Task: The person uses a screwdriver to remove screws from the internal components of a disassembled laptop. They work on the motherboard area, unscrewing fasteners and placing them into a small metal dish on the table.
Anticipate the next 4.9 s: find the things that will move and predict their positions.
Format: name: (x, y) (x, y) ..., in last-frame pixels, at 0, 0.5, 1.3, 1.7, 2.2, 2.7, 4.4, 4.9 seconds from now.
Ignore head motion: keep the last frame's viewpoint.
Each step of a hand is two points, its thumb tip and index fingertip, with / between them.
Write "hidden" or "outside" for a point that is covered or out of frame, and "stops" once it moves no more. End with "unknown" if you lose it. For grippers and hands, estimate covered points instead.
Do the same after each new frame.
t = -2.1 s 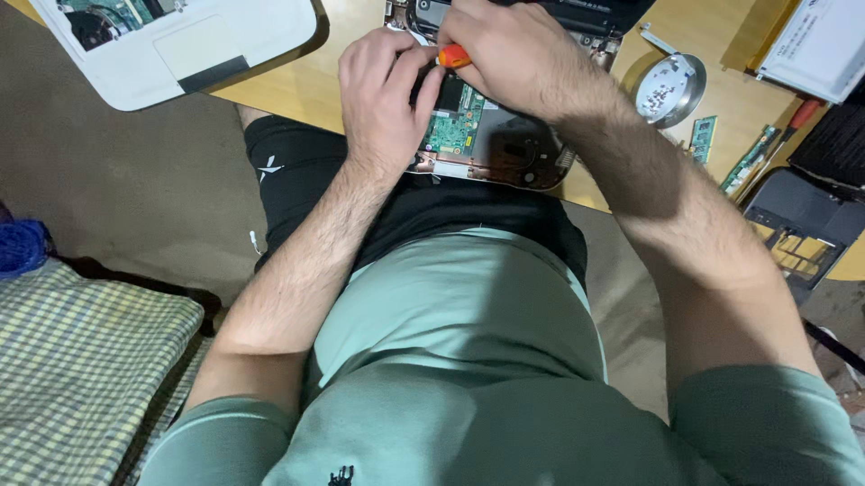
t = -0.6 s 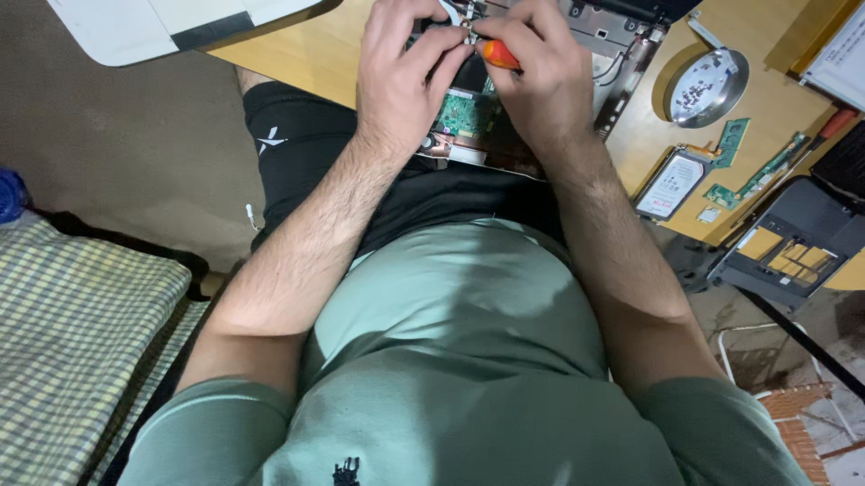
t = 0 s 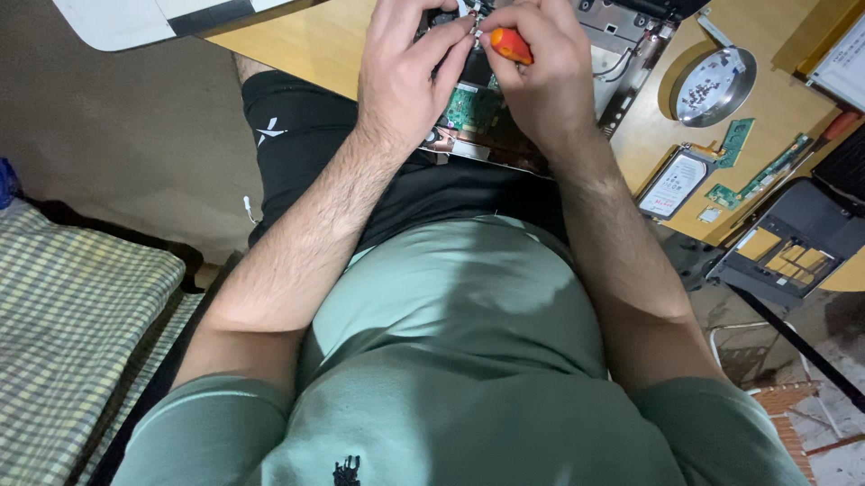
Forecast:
left hand: (468, 29)/(467, 23) (465, 28)/(459, 31) (461, 52)/(455, 40) (460, 56)/(461, 33) (459, 55)/(459, 32) (453, 56)/(459, 34) (449, 50)/(460, 37) (462, 60)/(465, 34)

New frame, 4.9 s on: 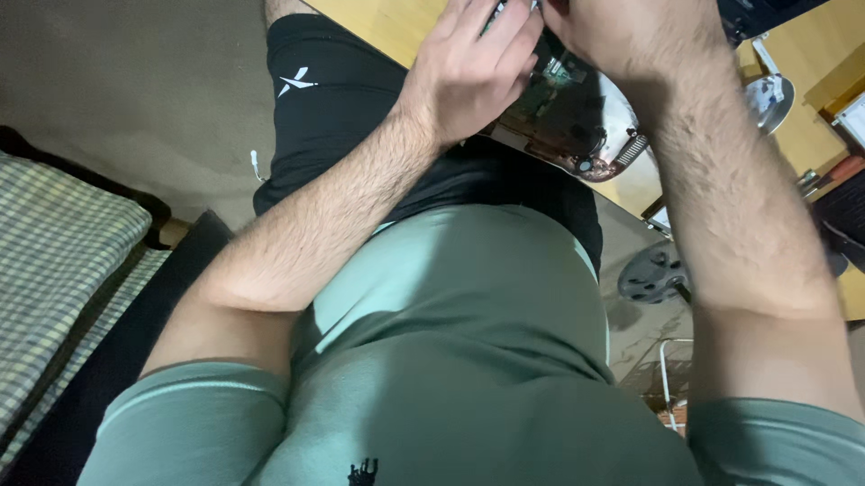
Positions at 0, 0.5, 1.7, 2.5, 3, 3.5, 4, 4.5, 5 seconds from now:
orange-handled screwdriver: hidden hidden (593, 162) (589, 166) (590, 169) (579, 18) (585, 35) (594, 91) (598, 100)
left hand: (520, 43)/(533, 16) (532, 57)/(533, 22) (521, 113)/(536, 74) (548, 107)/(551, 59) (556, 101)/(573, 56) (556, 83)/(574, 43) (571, 61)/(579, 35) (569, 58)/(585, 44) (574, 55)/(583, 53)

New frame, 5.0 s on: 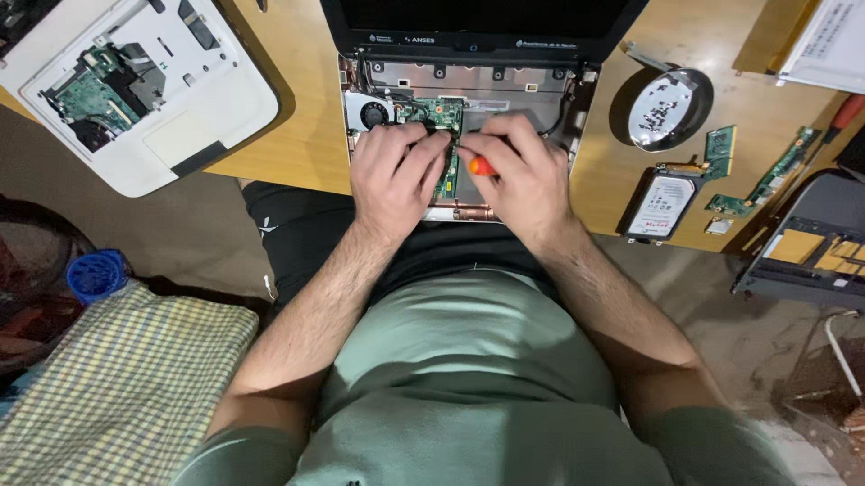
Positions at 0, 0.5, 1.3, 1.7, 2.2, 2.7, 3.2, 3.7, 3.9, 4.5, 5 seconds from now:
orange-handled screwdriver: (481, 166) (472, 169) (474, 211) (474, 205) (469, 174) (468, 179) (465, 181) (481, 205) (511, 234) (520, 245) (532, 233)
left hand: (439, 143)/(447, 139) (446, 138)/(440, 140) (447, 131)/(443, 130) (441, 124)/(442, 126) (434, 145)/(439, 132) (437, 155)/(441, 131) (441, 154)/(441, 128) (438, 170)/(432, 138) (433, 193)/(427, 164) (447, 188)/(426, 147) (439, 183)/(431, 146)
right hand: (467, 146)/(463, 142) (464, 142)/(458, 141) (468, 188)/(472, 198) (469, 181)/(465, 184) (464, 158)/(456, 138) (471, 162)/(461, 140) (482, 164)/(452, 132) (485, 210)/(477, 163) (506, 237)/(521, 226) (508, 252)/(521, 242) (519, 236)/(531, 227)

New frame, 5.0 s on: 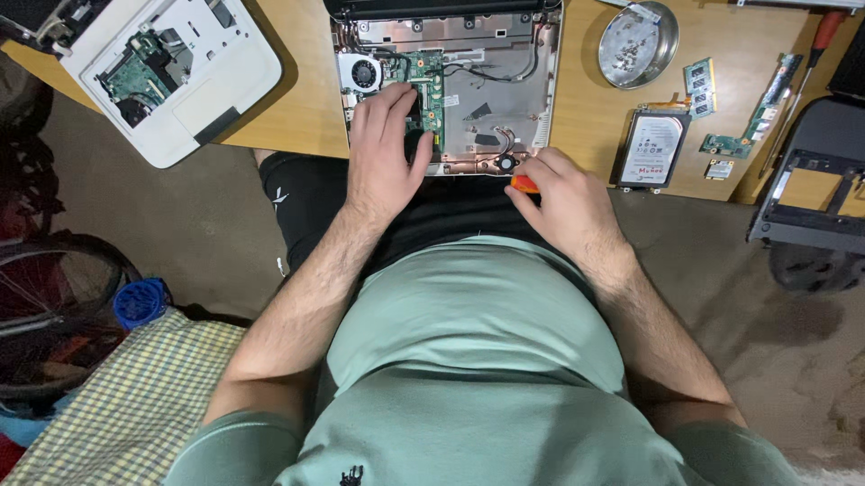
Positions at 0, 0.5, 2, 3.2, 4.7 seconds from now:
orange-handled screwdriver: (523, 185) (522, 176) (531, 178) (662, 178) (790, 120)
L-shaped green circuit board: (765, 108) (765, 108) (765, 108) (765, 108) (738, 104)
left hand: (426, 132)/(414, 92) (425, 125)/(410, 86) (415, 181)/(420, 170) (415, 177)/(406, 179) (471, 168)/(509, 104)
right hand: (510, 190)/(522, 180) (507, 183)/(522, 173) (516, 189)/(517, 173) (640, 176)/(650, 169) (737, 106)/(766, 102)

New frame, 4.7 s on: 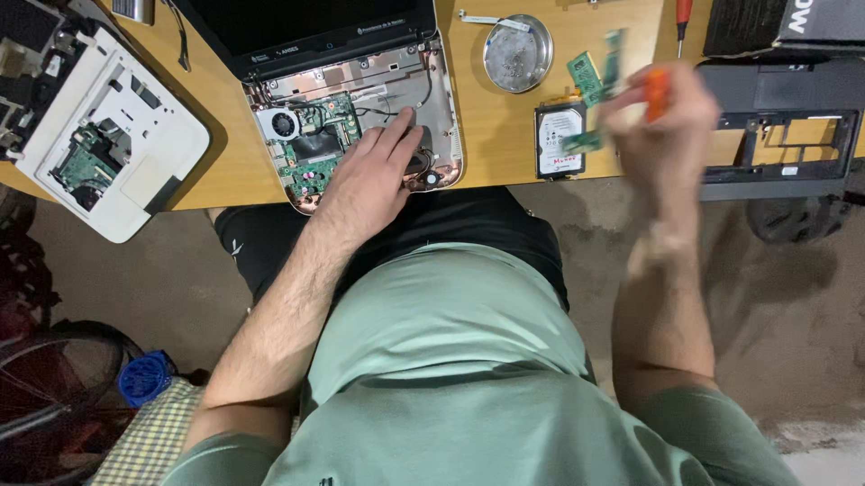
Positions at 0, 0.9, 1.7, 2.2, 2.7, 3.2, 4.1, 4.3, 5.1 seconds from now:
orange-handled screwdriver: (657, 94) (460, 86) (433, 115) (436, 126) (435, 148) (436, 148) (434, 148) (431, 147) (474, 161)
L-shaped green circuit board: (610, 89) (436, 86) (436, 78) (435, 80) (435, 86) (437, 86) (435, 87) (434, 88) (439, 102)
left hand: (400, 191)/(417, 128) (408, 170)/(405, 163) (415, 169)/(414, 166) (417, 169)/(415, 167) (415, 168)/(414, 167) (416, 168)/(415, 167) (415, 170)/(414, 167) (415, 169)/(415, 168) (409, 156)/(411, 129)
right hand: (613, 90)/(631, 83) (443, 96)/(453, 83) (439, 128)/(434, 104) (442, 134)/(430, 108) (451, 139)/(442, 135) (448, 138)/(444, 135) (444, 137)/(439, 135) (442, 136)/(441, 138) (471, 161)/(456, 138)

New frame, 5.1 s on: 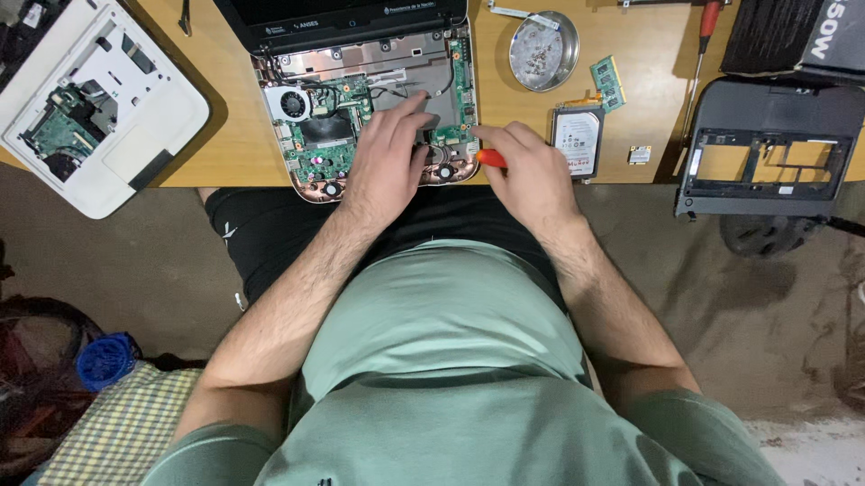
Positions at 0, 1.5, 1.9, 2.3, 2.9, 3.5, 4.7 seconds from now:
orange-handled screwdriver: (491, 158) (463, 154) (462, 154) (472, 153) (454, 154) (443, 159) (469, 147)
right hand: (487, 158)/(474, 133) (451, 154)/(471, 154) (459, 159)/(473, 154) (459, 154)/(475, 156) (449, 155)/(444, 133) (448, 153)/(448, 142) (467, 145)/(454, 126)

